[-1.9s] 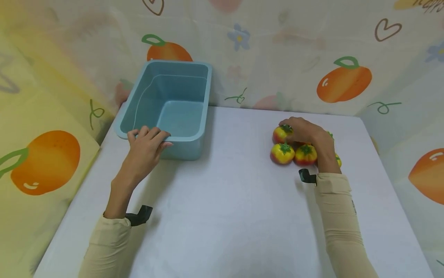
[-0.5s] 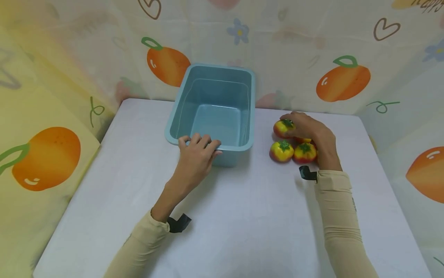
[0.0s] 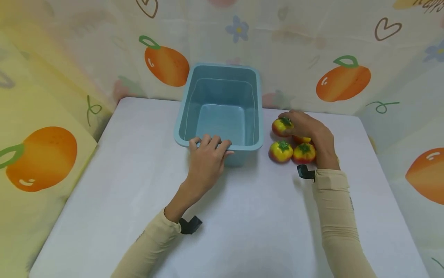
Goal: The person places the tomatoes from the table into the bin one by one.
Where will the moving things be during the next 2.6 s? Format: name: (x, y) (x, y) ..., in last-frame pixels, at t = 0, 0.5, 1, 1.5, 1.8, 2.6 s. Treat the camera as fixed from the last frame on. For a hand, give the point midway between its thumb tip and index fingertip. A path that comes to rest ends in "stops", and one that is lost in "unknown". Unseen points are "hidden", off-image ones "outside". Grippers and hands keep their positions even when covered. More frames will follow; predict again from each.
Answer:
red and yellow tomato: (282, 127) (285, 125) (287, 123) (290, 119) (291, 114) (272, 105)
left hand: (227, 149) (227, 147) (221, 144) (203, 134) (192, 130) (191, 132)
right hand: (274, 128) (277, 126) (279, 124) (282, 121) (282, 115) (264, 106)

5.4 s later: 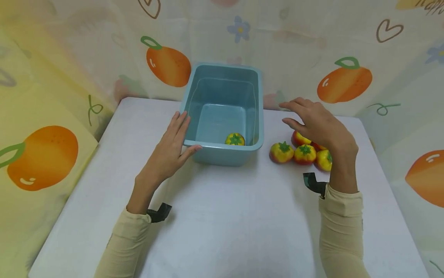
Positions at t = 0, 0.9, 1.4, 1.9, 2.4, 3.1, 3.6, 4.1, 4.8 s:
red and yellow tomato: (282, 152) (282, 152) (282, 152) (282, 152) (282, 152) (281, 153) (280, 150) (288, 132) (279, 112)
right hand: (278, 115) (281, 125) (277, 131) (278, 141) (275, 150) (273, 153) (273, 150) (281, 133) (272, 114)

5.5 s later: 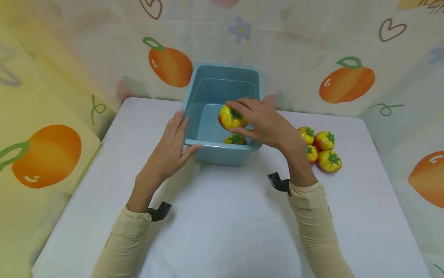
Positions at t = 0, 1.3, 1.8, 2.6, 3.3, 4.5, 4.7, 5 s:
red and yellow tomato: (233, 117) (219, 114) stops
right hand: (225, 120) (247, 115) (258, 111) (275, 109) (289, 111) (294, 131) (294, 133) (294, 134)

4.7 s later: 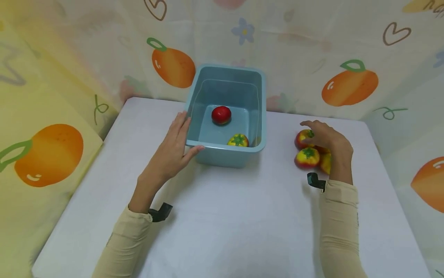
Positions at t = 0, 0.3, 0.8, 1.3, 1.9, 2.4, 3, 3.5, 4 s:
red and yellow tomato: (305, 140) (305, 140) (305, 139) (306, 130) (307, 127) (304, 117) (291, 108) (259, 110) (225, 139)
right hand: (296, 135) (296, 137) (296, 137) (297, 132) (298, 128) (294, 118) (282, 107) (253, 109) (234, 119)

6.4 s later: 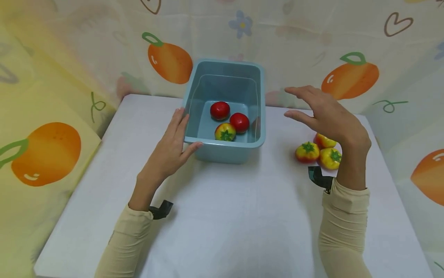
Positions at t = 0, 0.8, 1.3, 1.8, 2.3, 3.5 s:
right hand: (280, 104) (299, 107) (307, 113) (317, 120) (319, 133) (319, 135)

